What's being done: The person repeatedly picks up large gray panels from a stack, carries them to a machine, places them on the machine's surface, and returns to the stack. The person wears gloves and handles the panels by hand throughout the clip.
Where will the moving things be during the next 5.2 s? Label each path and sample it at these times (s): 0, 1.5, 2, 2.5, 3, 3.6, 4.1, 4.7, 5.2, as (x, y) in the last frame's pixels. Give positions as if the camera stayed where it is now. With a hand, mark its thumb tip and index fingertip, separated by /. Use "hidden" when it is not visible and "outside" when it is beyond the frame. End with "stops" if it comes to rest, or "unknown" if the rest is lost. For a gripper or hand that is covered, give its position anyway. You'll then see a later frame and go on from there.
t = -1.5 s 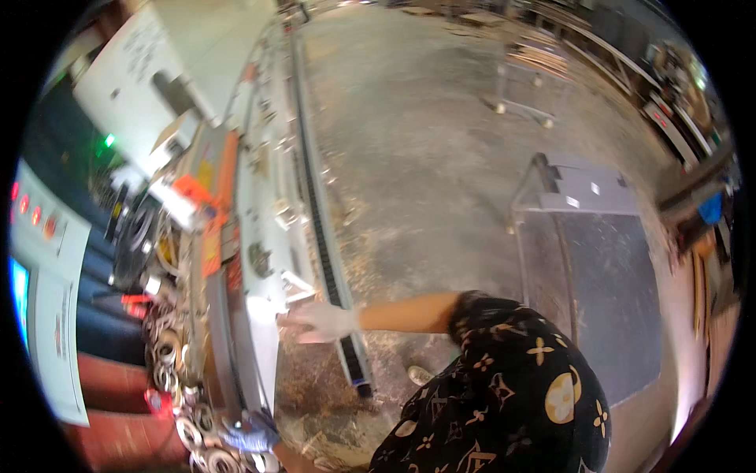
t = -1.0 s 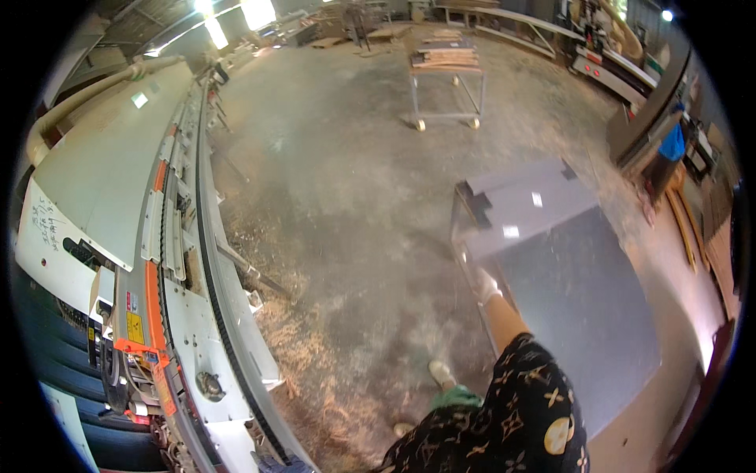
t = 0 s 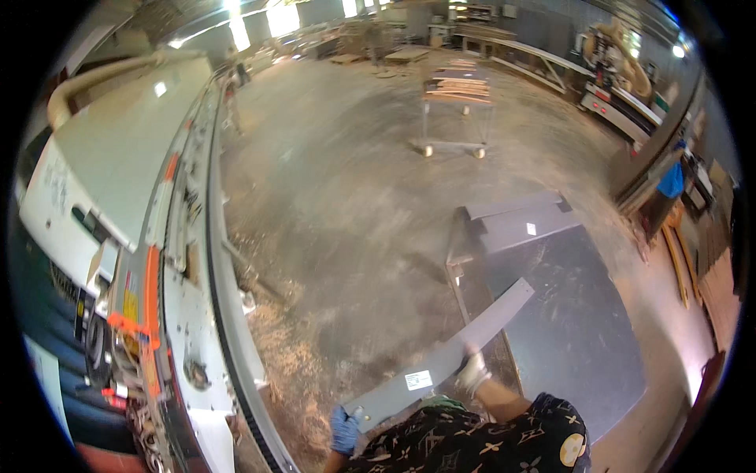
long gray panel with white label: (446, 358) outside outside outside (169, 461) (171, 436) hidden hidden hidden
gray panel with white label: (528, 232) (528, 232) (528, 232) (528, 232) (528, 232) (528, 232) (530, 231) (547, 256) (553, 285)
left hand: (361, 412)/(353, 402) outside outside outside outside outside (291, 407)/(270, 401) (431, 272)/(425, 248) (509, 230)/(499, 210)
right hand: (462, 346)/(443, 347) (204, 468)/(191, 450) (205, 468)/(190, 450) (205, 466)/(189, 447) (201, 462)/(187, 443) (265, 424)/(255, 413) (478, 271)/(486, 255) (497, 312)/(502, 302) (520, 327)/(544, 322)

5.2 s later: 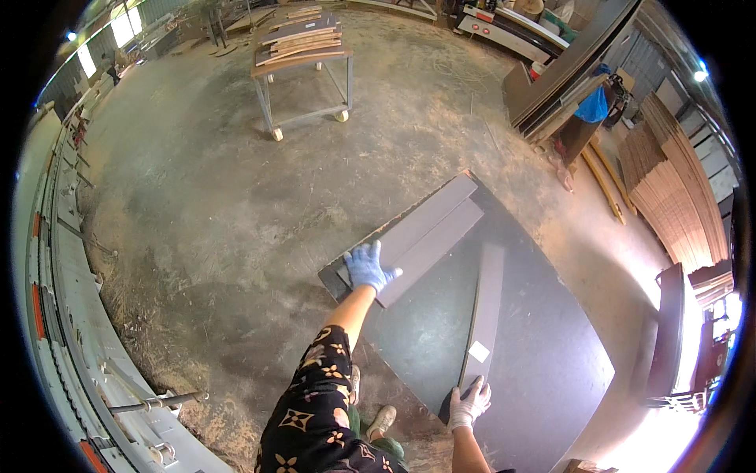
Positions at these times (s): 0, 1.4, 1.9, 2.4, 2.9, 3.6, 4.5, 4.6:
gray panel with white label: (484, 322) outside outside outside outside outside (515, 440) (515, 449)
long plain gray panel: (412, 228) outside hidden hidden hidden hidden hidden hidden
left hand: (401, 274)/(377, 244) outside unknown
right hand: (456, 392)/(485, 378) outside unknown

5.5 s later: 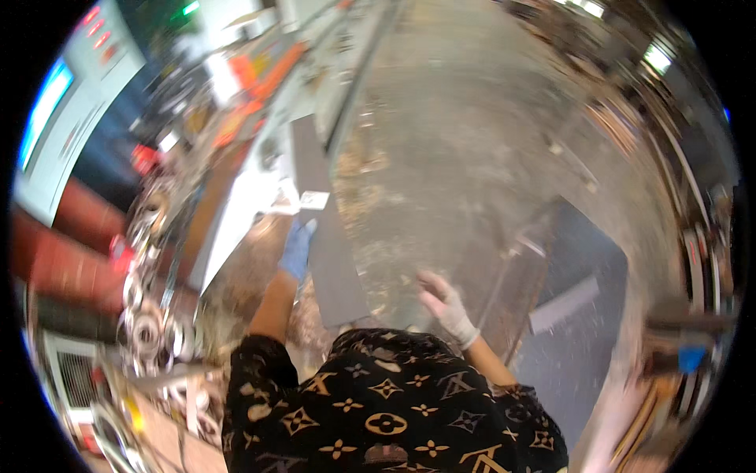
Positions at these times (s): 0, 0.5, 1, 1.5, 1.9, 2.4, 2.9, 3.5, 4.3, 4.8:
gray panel with white label: (323, 225) (196, 234) (175, 224) (177, 216) (191, 195) (208, 172) (222, 162) hidden hidden hidden
short plain gray panel: (565, 304) (565, 304) (565, 304) (565, 304) (565, 304) (565, 304) (565, 304) (543, 265) (227, 225) (200, 210)
left hand: (315, 225)/(316, 216) (201, 236)/(197, 228) (197, 277)/(179, 268) (196, 260)/(177, 257) unknown
right hand: (421, 297)/(421, 275) (368, 304)/(367, 292) (358, 305)/(358, 296) (354, 289)/(352, 280) (352, 291)/(351, 283) (359, 301)/(362, 292) (509, 318)/(529, 324) (508, 307)/(525, 299) (399, 292)/(397, 279) (387, 292)/(386, 285)

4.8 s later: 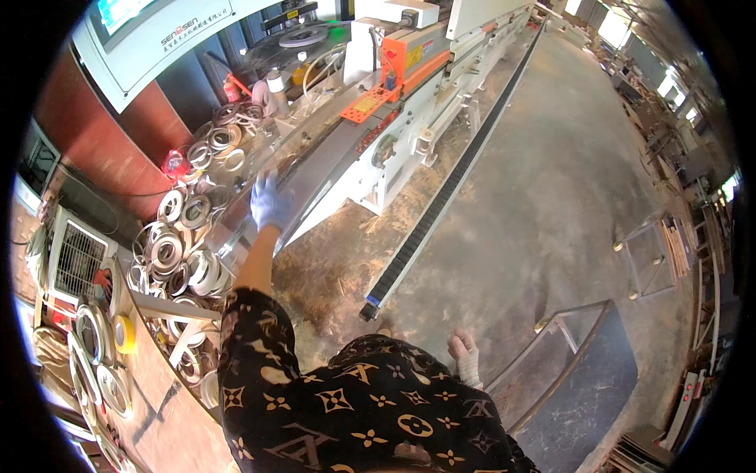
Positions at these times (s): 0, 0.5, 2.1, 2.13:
short plain gray panel: (310, 180) (318, 158) (341, 139) (337, 139)
left hand: (290, 195)/(274, 175) (298, 197)/(281, 183) (325, 160)/(309, 149) (328, 158)/(312, 147)
right hand: (455, 338)/(455, 330) (451, 328)/(451, 321) (452, 361)/(457, 359) (458, 370)/(464, 368)

